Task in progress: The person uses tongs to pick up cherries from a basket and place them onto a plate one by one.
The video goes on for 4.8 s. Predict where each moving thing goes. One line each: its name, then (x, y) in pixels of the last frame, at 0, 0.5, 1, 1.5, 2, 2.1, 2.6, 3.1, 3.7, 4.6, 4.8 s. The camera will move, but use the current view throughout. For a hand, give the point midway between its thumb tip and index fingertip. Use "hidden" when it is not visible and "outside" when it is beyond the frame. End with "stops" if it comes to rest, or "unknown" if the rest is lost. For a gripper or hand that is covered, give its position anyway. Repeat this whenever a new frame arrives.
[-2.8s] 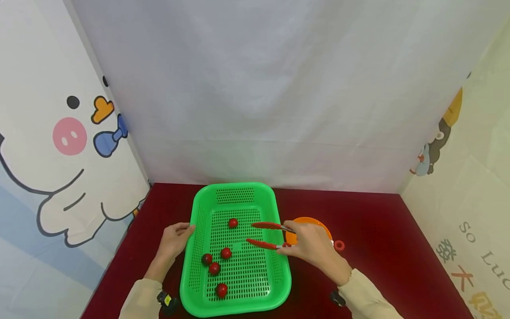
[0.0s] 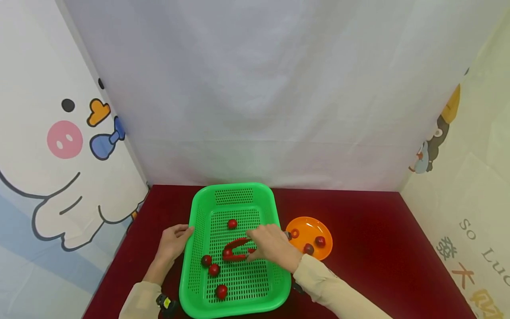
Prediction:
red tongs: (251, 246) (254, 245) (267, 240) (272, 237) (280, 234) (282, 234) (293, 233) (306, 233) (321, 238) (328, 251) (329, 252)
red cherry: (228, 254) (230, 251) (238, 241) (242, 235) (248, 228) (250, 227) (261, 222) (272, 218) (289, 221) (298, 236) (298, 238)
right hand: (247, 246) (251, 245) (259, 241) (265, 236) (272, 232) (274, 232) (284, 232) (295, 229) (312, 234) (318, 246) (317, 248)

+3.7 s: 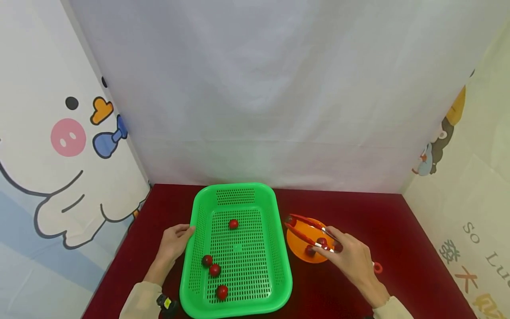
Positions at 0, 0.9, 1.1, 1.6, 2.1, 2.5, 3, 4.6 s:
red tongs: (323, 239) (330, 252) (330, 253) (329, 255) (329, 255) (329, 254) (330, 251) (311, 236)
red cherry: (290, 222) (299, 237) (300, 239) (300, 243) stops
right hand: (314, 236) (319, 247) (319, 249) (317, 249) (317, 251) (318, 250) (319, 246) (300, 233)

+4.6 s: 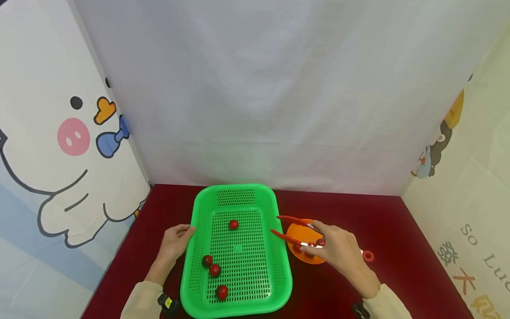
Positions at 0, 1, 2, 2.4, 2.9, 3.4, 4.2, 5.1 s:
red tongs: (311, 237) (287, 243) (268, 256) (260, 266) (254, 275) (252, 278) (260, 275) (276, 258)
red cherry: (222, 292) (222, 292) (222, 292) (222, 292) (222, 292) (222, 291) (227, 281) (239, 256)
right hand: (299, 234) (276, 241) (259, 254) (253, 264) (250, 273) (248, 277) (255, 273) (269, 256)

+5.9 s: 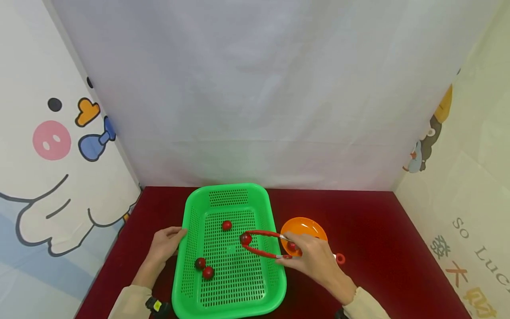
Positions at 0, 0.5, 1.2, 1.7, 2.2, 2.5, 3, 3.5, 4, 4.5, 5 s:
red tongs: (284, 246) (295, 238) (314, 233) (321, 238) (327, 244) (329, 246) (329, 246) (328, 245) (330, 243) (326, 236) (322, 231)
red cherry: (245, 238) (260, 225) (280, 217) (290, 220) (297, 227) (300, 230) (300, 233) stops
right hand: (275, 245) (288, 237) (306, 231) (312, 235) (317, 239) (319, 241) (319, 241) (318, 241) (320, 239) (315, 232) (310, 228)

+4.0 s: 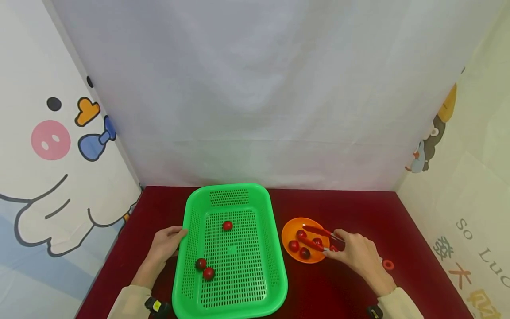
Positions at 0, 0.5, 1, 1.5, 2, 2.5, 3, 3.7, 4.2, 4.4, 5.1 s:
red tongs: (331, 244) (328, 237) (323, 232) (314, 230) (304, 229) (289, 234) (276, 238) (257, 245) (248, 254) (244, 256) (237, 263)
right hand: (321, 239) (316, 232) (311, 228) (301, 227) (293, 228) (282, 232) (269, 236) (250, 244) (242, 252) (240, 257) (236, 264)

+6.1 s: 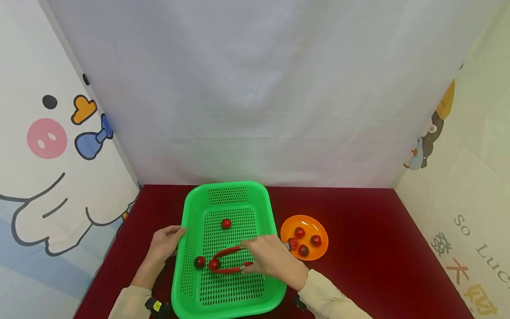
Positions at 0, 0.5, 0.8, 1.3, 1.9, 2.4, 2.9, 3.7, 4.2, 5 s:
red tongs: (245, 257) (251, 253) (254, 253) (262, 249) (275, 245) (288, 241) (302, 239) (319, 242) stops
red cherry: (214, 264) (219, 258) (220, 255) (226, 247) (237, 236) (252, 229) (269, 221) (287, 220) (290, 223) (288, 226)
right hand: (241, 257) (246, 252) (248, 250) (256, 245) (269, 242) (281, 240) (295, 237) (312, 239) (312, 238) (309, 235)

